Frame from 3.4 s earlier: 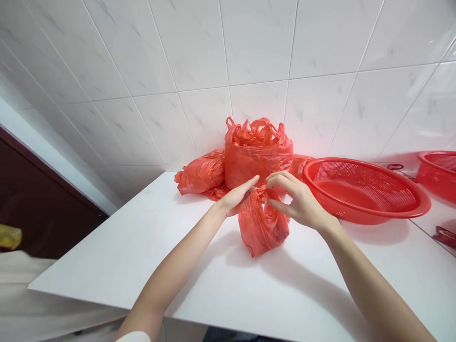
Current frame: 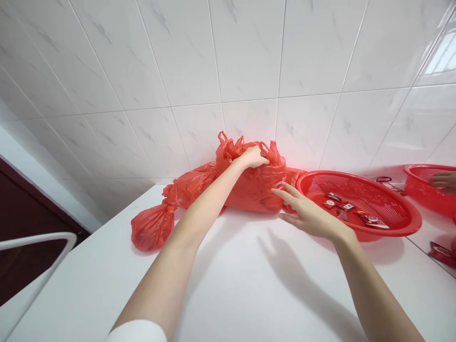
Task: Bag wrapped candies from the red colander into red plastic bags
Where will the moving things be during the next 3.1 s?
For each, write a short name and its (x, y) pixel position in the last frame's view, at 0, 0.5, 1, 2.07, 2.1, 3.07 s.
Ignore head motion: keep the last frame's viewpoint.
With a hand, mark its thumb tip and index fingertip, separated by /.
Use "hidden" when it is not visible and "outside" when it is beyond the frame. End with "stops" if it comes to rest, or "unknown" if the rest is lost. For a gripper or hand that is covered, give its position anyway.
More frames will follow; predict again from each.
red plastic bag: hidden (240, 134) (272, 189) (270, 209) (270, 209) (259, 232)
crumpled red plastic bag: hidden hidden (234, 212) (218, 233) stops
left hand: (265, 162)/(262, 163) (232, 79)/(234, 95) (224, 96)/(232, 113) (239, 211)/(242, 203) (242, 210)/(245, 199) (217, 228)/(209, 231)
right hand: (280, 212)/(270, 192) (266, 207)/(265, 181) (289, 184)/(265, 178) (269, 212)/(270, 213) (269, 214)/(270, 215) (302, 217)/(305, 225)

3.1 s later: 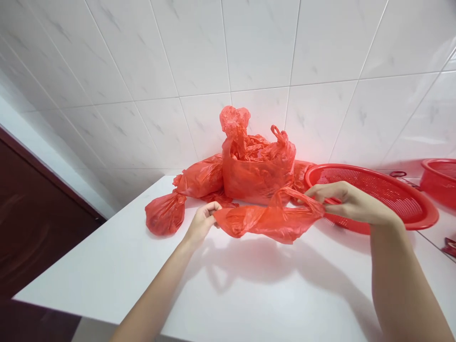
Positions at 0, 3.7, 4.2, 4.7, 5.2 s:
red plastic bag: (269, 220) (292, 254) (291, 252) (293, 250) (288, 255)
left hand: (228, 215)/(220, 219) (250, 237)/(253, 243) (251, 237)/(254, 242) (249, 235)/(254, 239) (246, 203)/(251, 189)

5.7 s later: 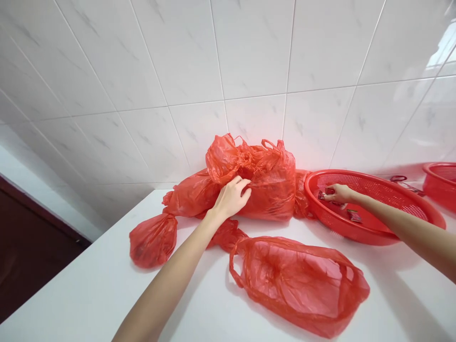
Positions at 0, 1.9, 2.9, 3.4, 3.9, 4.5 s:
red plastic bag: (299, 283) (299, 283) (299, 283) (299, 283) (299, 283) (294, 260)
handful of wrapped candies: (332, 197) hidden (341, 185) (322, 266) (294, 272) (294, 272)
left hand: (248, 188)/(251, 183) (245, 182)/(249, 180) (258, 209)/(262, 189) (258, 210)/(258, 189) (246, 266)/(250, 255) (247, 230)/(253, 221)

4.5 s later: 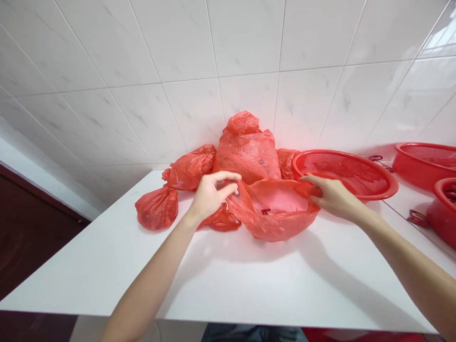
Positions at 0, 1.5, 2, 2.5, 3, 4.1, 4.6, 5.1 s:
red plastic bag: (274, 211) (287, 181) (308, 181) (309, 198) (297, 202) (273, 189) (258, 197) (261, 185)
left hand: (238, 190)/(242, 184) (285, 156)/(271, 163) (263, 169)/(273, 156) (288, 164)/(293, 166) (274, 186)/(278, 189) (275, 180)/(275, 192) (249, 169)/(244, 177) (255, 164)/(254, 172)
right hand: (315, 197)/(299, 183) (283, 188)/(274, 160) (290, 159)/(285, 171) (270, 188)/(288, 197) (276, 169)/(270, 186) (279, 182)/(278, 184) (276, 200)/(278, 210) (278, 183)/(281, 193)

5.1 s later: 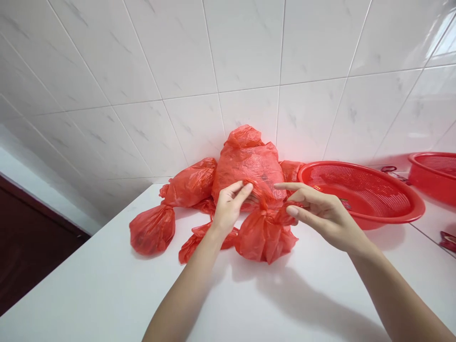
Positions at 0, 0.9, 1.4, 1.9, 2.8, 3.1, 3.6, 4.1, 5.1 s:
red plastic bag: hidden (155, 232) (130, 242) (109, 250) (95, 254) stops
crumpled red plastic bag: (199, 242) (199, 242) (199, 242) (199, 242) (257, 217) (262, 208) (265, 217) (274, 187) (243, 266)
left hand: (258, 186)/(258, 193) (141, 194)/(146, 206) unknown
right hand: (286, 210)/(290, 221) (336, 208)/(333, 211) (330, 210)/(325, 207) (320, 207)/(314, 208) (274, 217)/(262, 203) (297, 194)/(303, 208) (293, 214)/(285, 206) (314, 179)/(301, 181) (267, 270)/(264, 271)

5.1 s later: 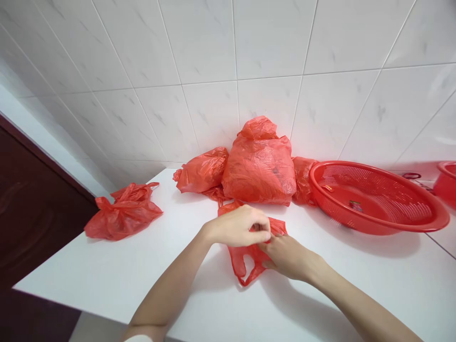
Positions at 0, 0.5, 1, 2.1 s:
crumpled red plastic bag: (249, 249) (273, 228) (276, 232) (287, 252)
right hand: (270, 258)/(266, 259) (318, 206)/(303, 211) (299, 235)/(285, 248) (305, 254)/(301, 260)

